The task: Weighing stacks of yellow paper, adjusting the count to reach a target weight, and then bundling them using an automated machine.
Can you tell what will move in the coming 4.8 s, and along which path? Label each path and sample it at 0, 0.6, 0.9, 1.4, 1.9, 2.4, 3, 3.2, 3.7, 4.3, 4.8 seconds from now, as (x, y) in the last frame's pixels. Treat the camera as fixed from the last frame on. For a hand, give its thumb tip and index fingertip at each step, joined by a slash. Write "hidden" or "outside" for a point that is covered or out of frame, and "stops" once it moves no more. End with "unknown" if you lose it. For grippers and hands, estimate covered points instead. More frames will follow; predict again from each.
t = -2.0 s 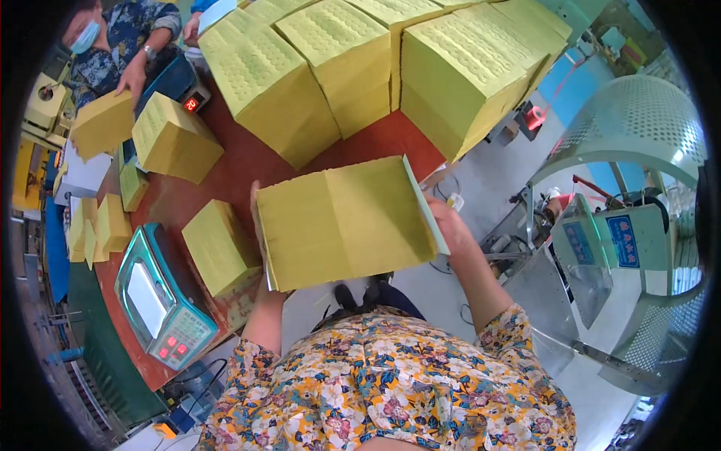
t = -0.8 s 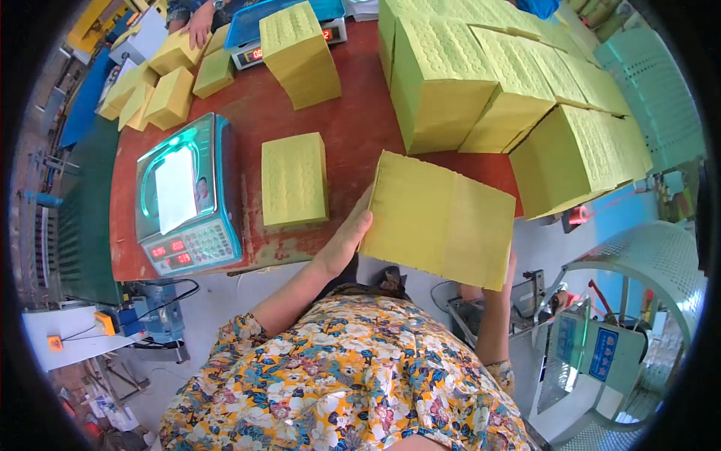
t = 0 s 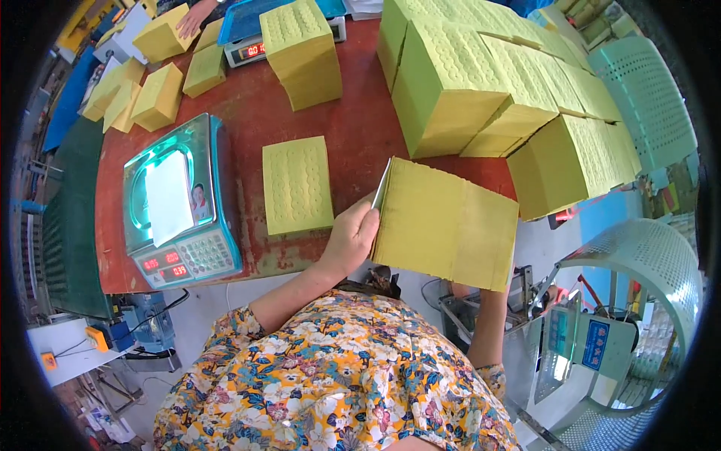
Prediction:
thick stack of yellow paper: (447, 223) (440, 215) (452, 210) (442, 207) (420, 207) (438, 214) (478, 219) (523, 230) (516, 225) (505, 229) (539, 191)
left hand: (374, 210)/(385, 198) (372, 191)/(383, 185) (384, 182)/(395, 177) (361, 176)/(372, 169) (352, 174)/(357, 171) (362, 198)/(360, 172) (421, 213)/(419, 191) (479, 216)/(477, 204) (472, 198)/(470, 194) (466, 203)/(474, 200) (511, 158)/(511, 159)
right hand: (501, 243)/(493, 235) (491, 236)/(487, 229) (497, 225)/(492, 217) (505, 228)/(491, 214) (493, 229)/(479, 217) (495, 242)/(502, 225) (519, 244)/(523, 231) (556, 244)/(558, 233) (554, 234)/(547, 225) (542, 237)/(538, 220) (569, 204)/(563, 189)

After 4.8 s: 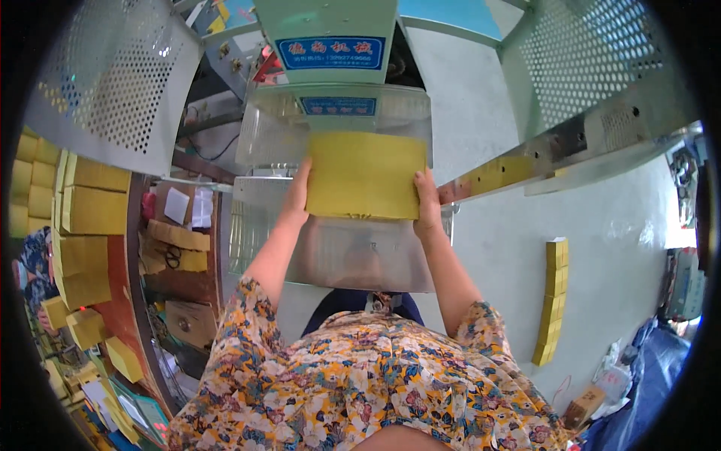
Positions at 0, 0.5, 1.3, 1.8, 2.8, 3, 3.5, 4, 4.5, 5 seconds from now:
thick stack of yellow paper: (366, 176) (377, 178) (369, 165) (419, 168) (338, 218) (343, 219) (353, 218) (376, 227) (390, 218) (379, 198)
left hand: (304, 158)/(322, 156) (324, 167)/(329, 151) (322, 158)/(333, 151) (390, 158)/(389, 154) (284, 227)/(284, 224) (289, 221)/(291, 218) (298, 213)/(298, 205) (330, 198)/(333, 184) (342, 203)/(355, 202) (338, 223)/(331, 199)
right hand: (418, 175)/(415, 159) (432, 184)/(431, 165) (422, 164)/(416, 149) (463, 175)/(449, 167) (407, 223)/(406, 218) (407, 212)/(405, 206) (412, 206)/(413, 202) (424, 205)/(418, 193) (436, 206)/(427, 204) (445, 210)/(439, 188)

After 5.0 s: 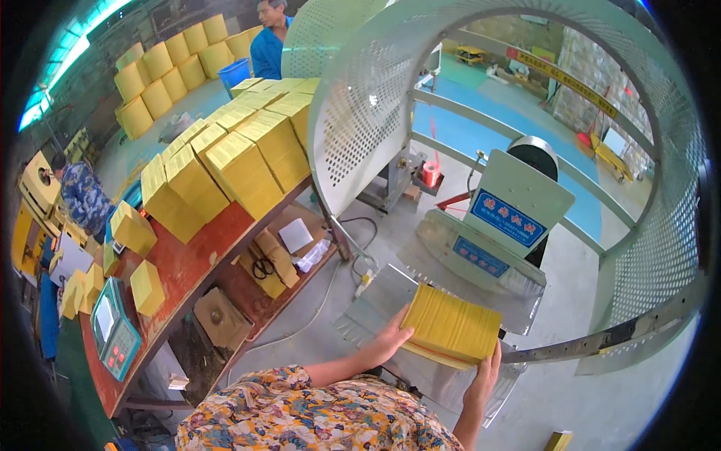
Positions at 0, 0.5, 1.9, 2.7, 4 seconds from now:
thick stack of yellow paper: (451, 326) (452, 334) (417, 273) (478, 377) (491, 405)
left hand: (410, 328)/(411, 307) (431, 333)/(437, 301) (370, 273)/(379, 257) (484, 355)/(496, 339) (509, 394)/(503, 381)
right hand: (494, 357)/(497, 340) (477, 347)/(498, 324) (412, 326)/(434, 306) (460, 406)/(468, 408) (480, 424)/(474, 425)

